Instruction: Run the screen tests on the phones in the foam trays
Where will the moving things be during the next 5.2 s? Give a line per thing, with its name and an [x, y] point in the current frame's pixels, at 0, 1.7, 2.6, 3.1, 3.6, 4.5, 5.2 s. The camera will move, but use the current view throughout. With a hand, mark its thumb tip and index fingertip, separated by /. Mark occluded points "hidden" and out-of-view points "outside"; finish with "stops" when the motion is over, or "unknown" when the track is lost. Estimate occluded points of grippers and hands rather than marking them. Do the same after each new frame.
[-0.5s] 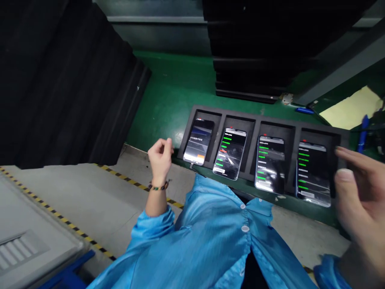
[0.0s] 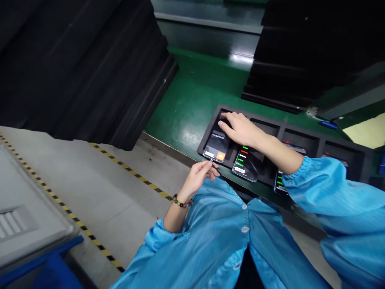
left hand: [215, 161]/[218, 167] [213, 111]/[215, 109] [216, 112]/[216, 111] [215, 112]/[215, 112] [213, 136]/[214, 124] [212, 152]/[212, 130] [210, 146]/[210, 128]
right hand: [218, 122]/[220, 116] outside outside/[376, 173] outside/[372, 171] outside/[374, 175] outside [379, 136]/outside

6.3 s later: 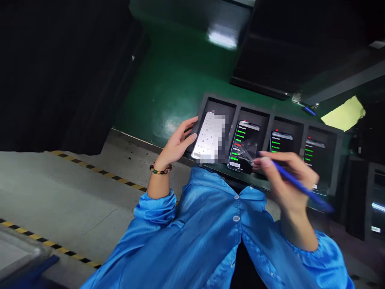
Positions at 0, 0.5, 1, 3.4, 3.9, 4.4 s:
blue pen: [295, 183] [227, 167] [221, 166] [361, 116] [344, 118] [344, 118]
left hand: [197, 137]/[198, 119] [192, 136]/[197, 120] [192, 137]/[197, 121] [202, 144]/[198, 122] [215, 140]/[208, 116] [196, 131]/[189, 126]
right hand: [266, 157]/[267, 154] [206, 154]/[221, 165] [207, 153]/[218, 164] [333, 129]/[347, 136] unknown

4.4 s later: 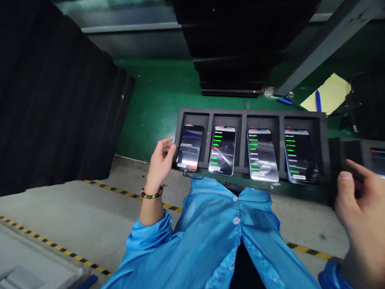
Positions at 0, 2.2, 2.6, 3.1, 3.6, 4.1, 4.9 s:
thin black cable: [192, 177] [191, 178] [212, 191] [369, 93] [331, 105] [332, 103] [341, 83]
left hand: [174, 145]/[172, 141] [188, 170]/[195, 174] [204, 178]/[206, 194] [209, 152]/[226, 153] [161, 151]/[178, 153] [157, 133]/[164, 137] [158, 134]/[167, 138]

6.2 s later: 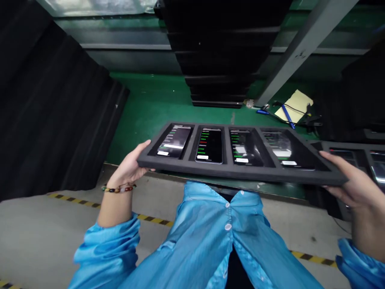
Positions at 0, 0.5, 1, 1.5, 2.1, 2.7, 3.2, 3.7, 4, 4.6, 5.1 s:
smartphone: [174, 141] [179, 149] stops
smartphone: [247, 148] [238, 148] stops
smartphone: [286, 150] [269, 148] stops
left hand: [151, 143]/[157, 150] [211, 158]/[208, 141] [174, 158]/[178, 150] [169, 146]/[167, 138] [165, 147]/[164, 141] [173, 161]/[166, 145] [172, 161]/[166, 145] [174, 147]/[175, 136] [174, 146]/[177, 136] [173, 172]/[176, 159] [174, 180]/[178, 172]

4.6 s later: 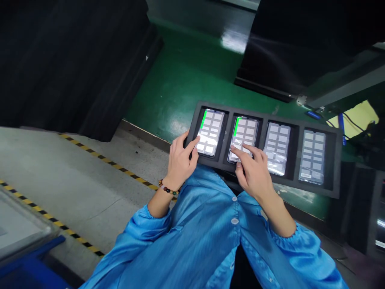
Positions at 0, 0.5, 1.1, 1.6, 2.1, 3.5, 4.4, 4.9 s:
left hand: [194, 149]/[200, 137] [193, 158]/[199, 151] [207, 163]/[217, 155] [209, 143]/[221, 132] [213, 125]/[224, 114] [205, 143]/[213, 132] [202, 154]/[208, 145] [197, 147]/[201, 137]
right hand: [240, 164]/[230, 150] [240, 177]/[229, 162] [257, 177]/[249, 160] [258, 151]/[253, 137] [258, 135]/[254, 121] [248, 157]/[241, 141] [239, 168]/[231, 152] [250, 165]/[243, 149]

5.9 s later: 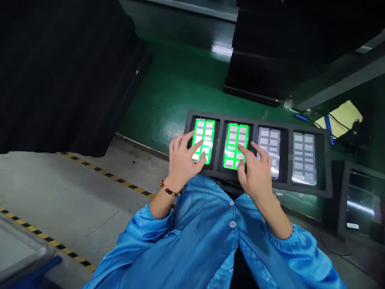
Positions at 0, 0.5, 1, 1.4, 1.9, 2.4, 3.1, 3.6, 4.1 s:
left hand: [201, 151]/[203, 141] [206, 146]/[209, 137] [211, 139]/[213, 129] [197, 135]/[198, 126] [197, 134]/[198, 120] [198, 132]/[195, 119] [199, 132]/[196, 121] [199, 131]/[196, 120] [195, 132]/[196, 120]
right hand: [242, 161]/[236, 147] [237, 154]/[231, 142] [235, 144]/[229, 133] [249, 145]/[244, 135] [247, 147]/[239, 136] [268, 162]/[263, 148] [267, 174]/[256, 159] [280, 194]/[272, 177] [283, 162]/[278, 146]

